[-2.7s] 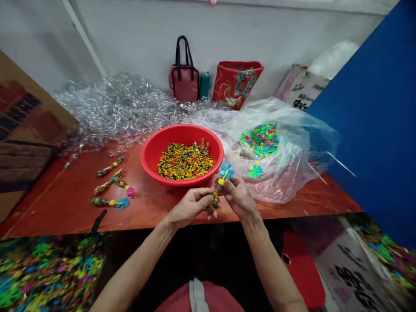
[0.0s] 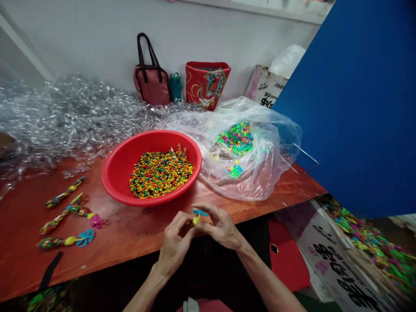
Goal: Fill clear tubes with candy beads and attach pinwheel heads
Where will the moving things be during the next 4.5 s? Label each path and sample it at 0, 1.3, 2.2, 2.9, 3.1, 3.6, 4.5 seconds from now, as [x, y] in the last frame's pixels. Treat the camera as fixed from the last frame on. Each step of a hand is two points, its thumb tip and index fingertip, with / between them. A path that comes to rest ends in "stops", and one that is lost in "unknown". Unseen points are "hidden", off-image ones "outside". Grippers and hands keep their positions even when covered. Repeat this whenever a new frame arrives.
candy tube with blue pinwheel: [198, 218] [73, 207] stops
candy-filled clear tube: hidden [188, 155] [200, 213] [196, 210] stops
yellow pinwheel head: hidden [219, 155] [213, 184] [205, 191] [204, 189] [204, 194] [204, 194]
left hand: [199, 224]/[198, 226] [194, 162]/[187, 160] [207, 216]/[208, 196] [207, 215]/[212, 199] [207, 216]/[212, 200] [207, 219]/[214, 207] [207, 218]/[213, 208]
right hand: [195, 228]/[192, 207] [218, 160]/[215, 158] [217, 178]/[217, 176] [208, 197]/[209, 185] [207, 198]/[207, 183] [208, 203]/[206, 182] [209, 202]/[206, 184]

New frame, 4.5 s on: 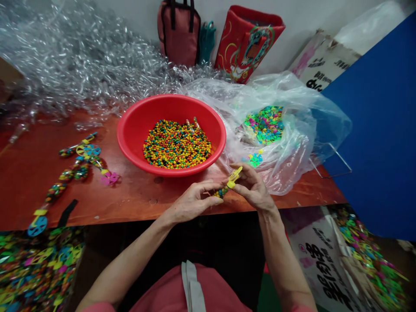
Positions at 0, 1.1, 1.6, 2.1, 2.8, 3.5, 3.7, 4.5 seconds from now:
candy-filled clear tube: [222, 192] [217, 185] [224, 189] [234, 193] [233, 194] [69, 182] stops
yellow pinwheel head: [235, 177] [219, 178] [219, 180] [225, 185] [225, 188] [81, 160] stops
candy-filled clear tube: hidden hidden hidden hidden [197, 123] [197, 123] [197, 123] [202, 111]
green pinwheel head: [256, 159] [256, 159] [256, 159] [256, 159] [256, 159] [256, 159] [249, 156] [255, 147]
left hand: [225, 201]/[231, 192] [223, 188]/[220, 186] [223, 196]/[229, 192] [227, 198]/[230, 198] [222, 196]/[224, 195] [96, 151]/[79, 132] [168, 135]/[164, 126] [213, 120]/[204, 117]
right hand: [230, 186]/[228, 166] [218, 184]/[227, 165] [217, 188]/[224, 169] [222, 191]/[230, 174] [227, 191]/[227, 173] [251, 144]/[250, 144] [250, 152]/[250, 153] [249, 152]/[247, 149]

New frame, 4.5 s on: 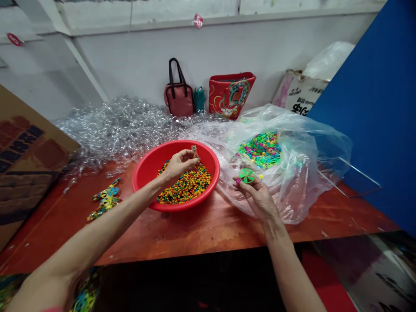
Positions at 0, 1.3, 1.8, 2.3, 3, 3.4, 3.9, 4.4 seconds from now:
candy-filled clear tube: [194, 153] [213, 219] [216, 241] [217, 247] [169, 241] [99, 207] hidden hidden
green pinwheel head: [246, 176] [224, 197] [229, 216] [226, 228] [179, 231] [110, 194] stops
candy-filled clear tube: hidden [187, 162] [187, 162] [187, 162] [187, 162] [187, 162] [195, 160] [175, 155]
blue pinwheel head: hidden [250, 187] [250, 187] [250, 187] [250, 187] [250, 187] [249, 193] [239, 190]
left hand: [202, 160]/[197, 157] [224, 228]/[224, 221] [222, 238]/[229, 243] [226, 241]/[228, 248] [180, 241]/[180, 239] [117, 194]/[110, 183] [203, 164]/[197, 163] [182, 164]/[177, 146]
right hand: [240, 182]/[240, 178] [218, 207]/[218, 201] [220, 225]/[217, 219] [218, 233]/[218, 229] [241, 197]/[233, 192] [259, 179]/[257, 181] [254, 199]/[252, 197] [240, 192]/[239, 188]

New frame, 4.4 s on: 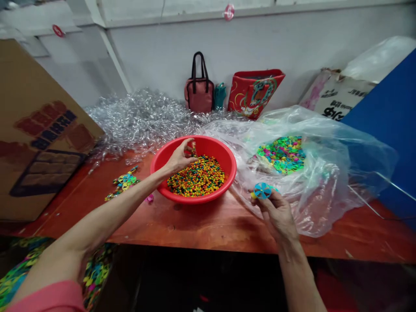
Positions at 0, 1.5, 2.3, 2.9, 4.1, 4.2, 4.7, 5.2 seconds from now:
candy-filled clear tube: [192, 149] [219, 237] [120, 259] outside hidden hidden hidden hidden
blue pinwheel head: [262, 192] [212, 227] [83, 264] outside hidden hidden hidden hidden
bunch of finished pinwheel candy tubes: [124, 185] [124, 185] [124, 185] [124, 185] [38, 269] [37, 280] hidden hidden
left hand: [198, 159]/[195, 140] [229, 252]/[233, 248] [129, 255]/[137, 255] [1, 298]/outside [27, 258]/[40, 245] [27, 255]/[38, 244] [146, 177]/[139, 159] [167, 156]/[164, 149]
right hand: [258, 194]/[257, 190] [224, 229]/[224, 223] [129, 247]/[131, 244] [114, 227]/[115, 218] [27, 305]/[24, 296] [48, 298]/[40, 299] [136, 244]/[124, 247] [139, 237]/[131, 242]

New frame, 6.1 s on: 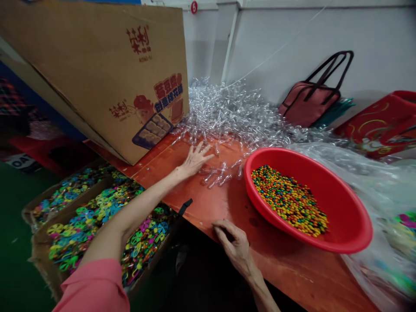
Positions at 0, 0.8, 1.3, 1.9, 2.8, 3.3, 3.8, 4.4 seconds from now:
bunch of empty clear tubes: [217, 173] [207, 175] [184, 170] [185, 170] [179, 181] [177, 180] [181, 183] [181, 182]
few empty clear tubes: hidden hidden [214, 176] [214, 176] [214, 176] [214, 176] [217, 179] [214, 165]
left hand: [203, 162]/[214, 159] [202, 177]/[210, 171] [188, 161]/[185, 162] [187, 162]/[188, 165] [184, 173]/[183, 175] [182, 172]/[182, 175] [190, 178]/[189, 178] [189, 177]/[188, 177]
right hand: [217, 229]/[212, 227] [208, 172]/[207, 173] [202, 147]/[198, 148] [205, 174]/[209, 171] [219, 158]/[217, 157] [219, 155]/[215, 152] [228, 182]/[223, 185] [215, 168]/[211, 166]

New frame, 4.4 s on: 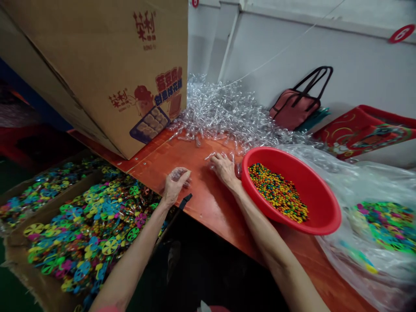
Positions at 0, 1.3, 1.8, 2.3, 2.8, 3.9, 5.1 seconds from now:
bunch of empty clear tubes: [181, 178] [199, 175] [201, 181] [261, 178] [284, 178] [250, 168] [272, 166]
few empty clear tubes: [214, 161] [219, 175] [227, 186] [349, 198] [340, 187] [296, 197] [292, 178]
red basin of candy beads: [291, 190] [291, 190] [291, 190] [291, 190] [291, 190] [291, 190] [300, 188]
left hand: [191, 172]/[188, 172] [210, 174]/[204, 172] [214, 180]/[207, 177] [285, 184]/[272, 182] [306, 179]/[293, 177] [269, 166]/[255, 164] [291, 167]/[278, 165]
right hand: [212, 164]/[209, 163] [207, 176]/[204, 169] [211, 183]/[205, 175] [276, 182]/[263, 172] [290, 184]/[281, 176] [282, 197]/[274, 200] [280, 180]/[276, 180]

